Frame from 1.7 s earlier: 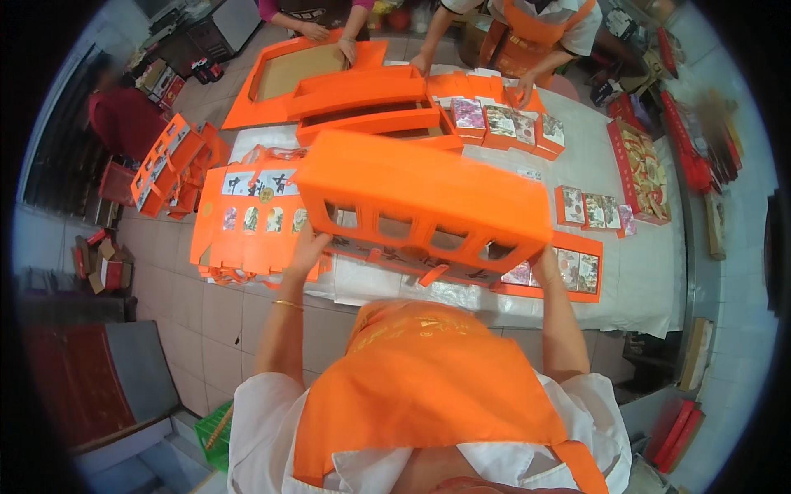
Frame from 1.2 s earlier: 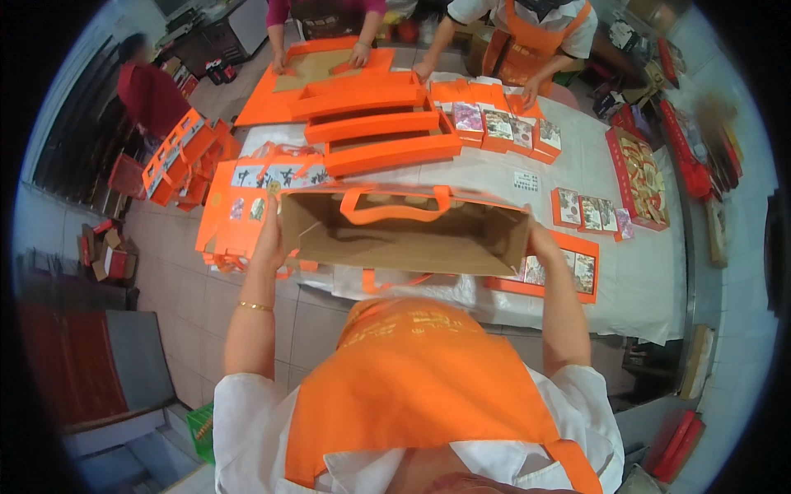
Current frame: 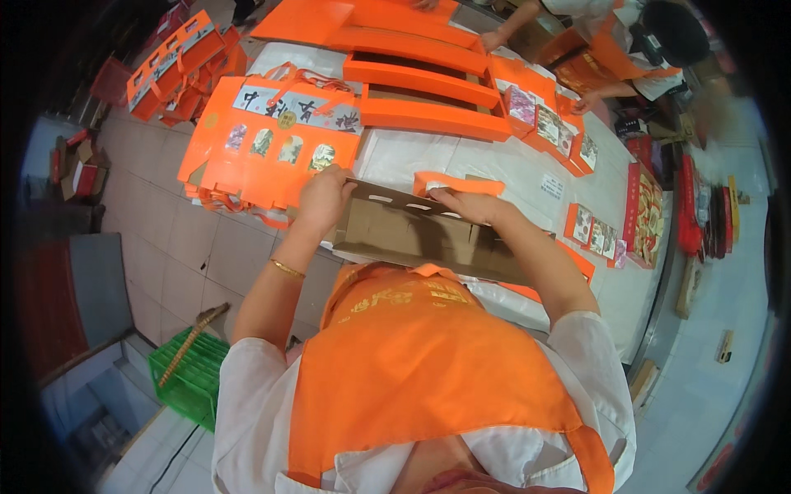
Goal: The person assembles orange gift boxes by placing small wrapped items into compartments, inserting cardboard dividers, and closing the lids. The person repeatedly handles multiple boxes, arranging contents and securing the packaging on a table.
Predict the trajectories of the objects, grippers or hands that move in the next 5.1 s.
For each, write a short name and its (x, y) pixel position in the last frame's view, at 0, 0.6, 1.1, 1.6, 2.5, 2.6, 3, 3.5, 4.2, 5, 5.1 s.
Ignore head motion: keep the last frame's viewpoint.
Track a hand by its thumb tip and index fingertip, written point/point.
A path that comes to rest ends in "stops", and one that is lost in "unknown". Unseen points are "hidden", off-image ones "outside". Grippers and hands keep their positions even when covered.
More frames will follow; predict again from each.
orange gift bag with windows and handles: (426, 232) (432, 236) (438, 242) (435, 231) (439, 235) (439, 235) (437, 235) (441, 233) (439, 236) (442, 241) (443, 242)
left hand: (352, 185)/(348, 180) (394, 202)/(385, 192) (389, 200)/(384, 194) (389, 256)/(378, 246) (388, 244)/(389, 227) (385, 260)/(387, 239) (397, 262)/(377, 251) (399, 265)/(383, 251) (323, 203)/(331, 193) (346, 214)/(336, 185) (343, 214)/(335, 190)
right hand: (429, 192)/(428, 196) (428, 206)/(432, 201) (505, 226)/(510, 221) (498, 220)/(509, 217) (473, 273)/(473, 243) (475, 275)/(470, 248) (479, 274)/(485, 269) (461, 262)/(441, 242) (368, 198)/(376, 192) (366, 196)/(373, 192) (366, 198)/(368, 187)

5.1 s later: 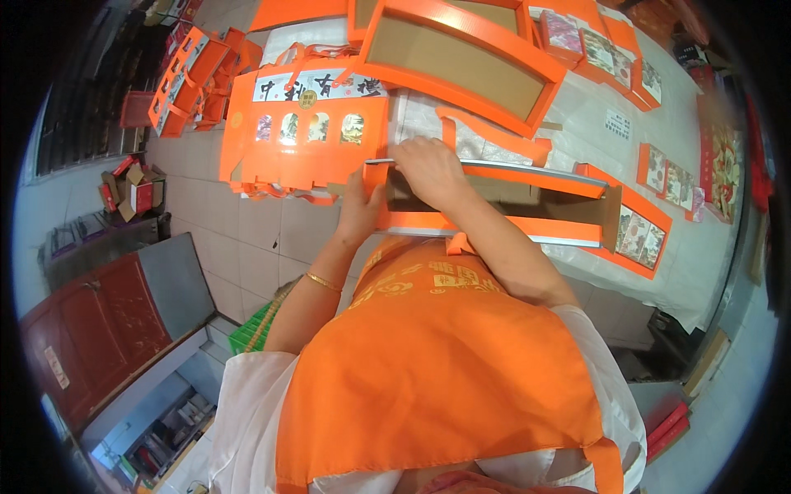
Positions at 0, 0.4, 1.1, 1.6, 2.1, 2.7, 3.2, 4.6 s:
orange gift bag with windows and handles: (492, 203) (490, 202) (481, 192) (476, 173) (496, 187) (503, 215) (513, 217) (461, 176)
orange tray filled with four small boxes: (630, 230) (630, 230) (630, 230) (630, 230) (630, 230) (630, 230) (630, 230) (603, 220)
left hand: (380, 185)/(368, 162) (374, 181)/(367, 173) (365, 166)/(356, 166) (388, 182)/(365, 179) (567, 176)/(557, 165) (571, 175)/(562, 174) (576, 181)/(565, 174) (571, 247)/(564, 260)
right hand: (396, 167)/(396, 155) (419, 240)/(419, 223) (424, 232)/(426, 221) (461, 223)/(469, 214) (602, 189)/(589, 183) (587, 200)/(592, 207) (587, 221)/(591, 233) (640, 246)/(649, 237)

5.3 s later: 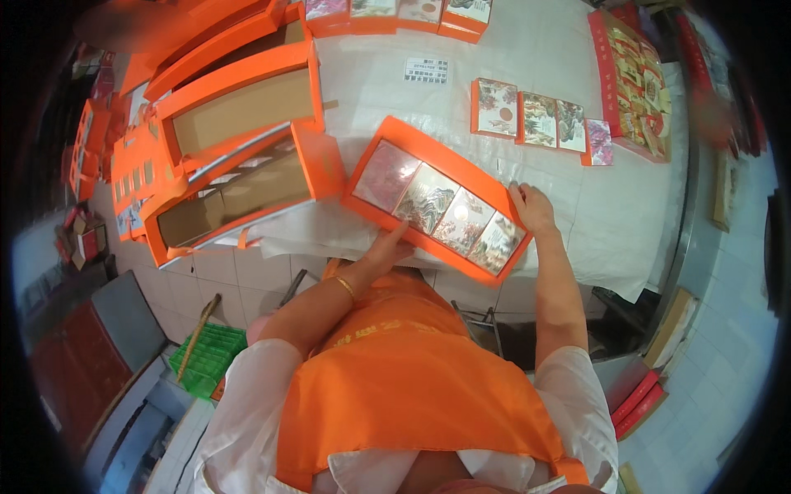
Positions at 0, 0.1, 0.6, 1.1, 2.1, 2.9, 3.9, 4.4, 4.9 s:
orange gift bag with windows and handles: (241, 194) (241, 194) (241, 194) (241, 194) (304, 182) (306, 206) (286, 219) (293, 211) (292, 200)
orange tray filled with four small boxes: (441, 203) (444, 210) (471, 202) (543, 147) (177, 235) (176, 244) (212, 221) (215, 220) (244, 232)
left hand: (405, 221)/(407, 220) (412, 225)/(411, 224) (444, 233)/(429, 201) (494, 46)/(513, 60) (251, 253)/(241, 240) (253, 259)/(247, 250) (317, 275)/(332, 259) (231, 277)/(211, 257) (206, 278)/(196, 276)
right hand: (510, 190)/(516, 191) (508, 206)/(511, 209) (532, 251)/(542, 230) (688, 178)/(727, 161) (226, 254)/(147, 217) (189, 259)/(147, 214) (265, 244)/(201, 202) (269, 238)/(198, 206) (281, 240)/(244, 213)

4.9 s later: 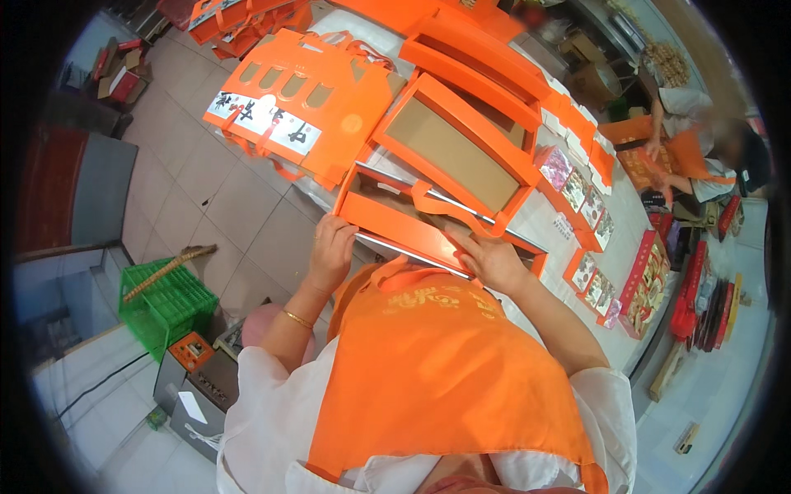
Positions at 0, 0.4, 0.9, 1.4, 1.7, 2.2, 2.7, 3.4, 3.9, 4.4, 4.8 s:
orange gift bag with windows and handles: (433, 232) (439, 231) (437, 235) (439, 235) (443, 230) (438, 225) (428, 210) (379, 204) (389, 209) (383, 215) (379, 218)
orange tray filled with four small boxes: (408, 231) (425, 234) (427, 231) (436, 228) (451, 212) (442, 205) (444, 195) (391, 186) (403, 194) (406, 204) (404, 211)
orange tray with brown cardboard base: (455, 153) (455, 153) (455, 153) (455, 153) (455, 153) (455, 153) (455, 153) (455, 153) (455, 153) (447, 156) (506, 222)
left hand: (353, 239)/(353, 230) (395, 250)/(400, 206) (388, 255)/(385, 237) (390, 255)/(396, 240) (391, 255)/(393, 245) (372, 239)/(374, 238) (361, 219)/(363, 214) (312, 217)/(306, 208) (323, 223)/(325, 211) (332, 240)/(346, 234) (321, 241)/(336, 237)
right hand: (462, 262)/(451, 226) (448, 262)/(449, 227) (473, 276)/(471, 236) (467, 253)/(465, 225) (477, 233)/(476, 207) (470, 240)/(483, 209) (459, 238)/(470, 190) (479, 228)/(477, 232) (502, 221)/(494, 226) (497, 206)/(503, 212) (549, 279)/(552, 279)

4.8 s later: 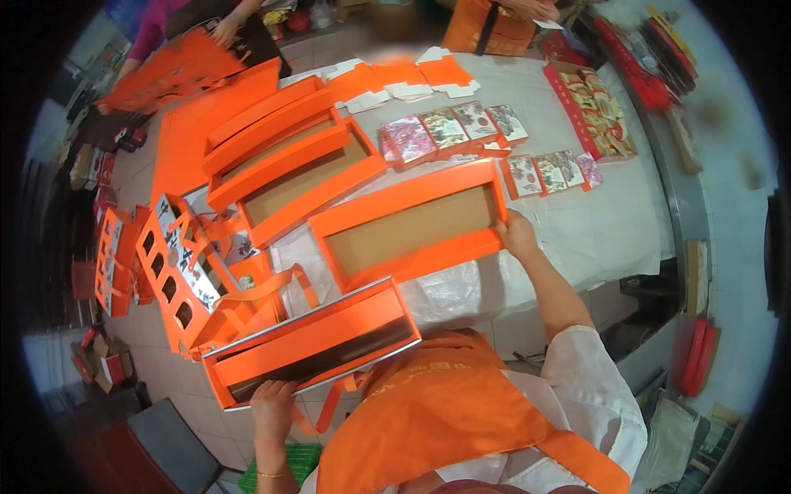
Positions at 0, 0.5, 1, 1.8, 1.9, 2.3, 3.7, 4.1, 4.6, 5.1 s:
orange gift bag with windows and handles: (311, 342) (292, 289) (289, 319) (310, 296) stops
orange tray filled with four small boxes: (309, 336) (275, 285) (266, 314) (286, 291) stops
orange tray with brown cardboard base: (412, 226) (532, 222) (500, 246) (490, 273) (487, 278) (493, 274) (493, 268) (493, 268) (484, 269) (482, 270)
small pink floral box: (590, 170) (590, 170) (590, 170) (590, 170) (590, 170) (590, 170) (563, 241) (497, 275) (499, 276) (493, 274)
left hand: (291, 398)/(295, 387) (291, 328)/(285, 336) (289, 358)/(274, 351) (428, 283)/(406, 262) (435, 270)/(428, 243) (435, 266)/(435, 247) (550, 241)/(533, 229) (492, 295)/(475, 290) (426, 287)/(406, 260) (424, 291)/(411, 264)
right hand: (497, 221)/(501, 217) (589, 260)/(590, 261) (560, 244)/(561, 246) (544, 268)/(548, 266) (546, 270)/(551, 267) (550, 235)/(558, 226) (582, 238)/(564, 223) (497, 273)/(488, 262) (500, 267)/(495, 258) (492, 267)/(487, 263)

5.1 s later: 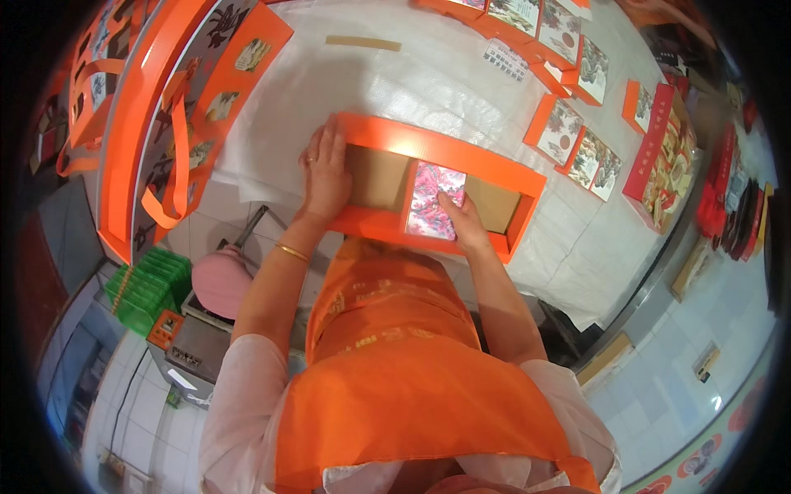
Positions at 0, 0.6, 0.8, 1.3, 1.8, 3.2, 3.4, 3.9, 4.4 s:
orange tray with brown cardboard base: (426, 188) (429, 183) (432, 182) (435, 184) (442, 186) (435, 186) stops
small pink floral box: (435, 201) (432, 195) (433, 194) (368, 172) stops
small box with dark green mountain painting: (606, 174) (606, 174) (606, 174) (606, 174) (605, 175) (622, 176) (562, 205) (468, 209) (446, 198)
left hand: (340, 165)/(343, 123) (389, 240)/(389, 219) (366, 206)/(360, 182) (350, 186)/(332, 152) (401, 165)/(397, 123) (556, 205)/(548, 192) (540, 207)/(535, 179) (453, 240)/(451, 239) (350, 157)/(331, 129)
right hand: (440, 193)/(438, 183) (431, 188)/(450, 178) (432, 194)/(464, 174) (361, 182)/(395, 157) (586, 192)/(604, 194) (638, 199)/(634, 183) (584, 197)/(584, 173) (478, 205)/(481, 191) (454, 189)/(466, 176)

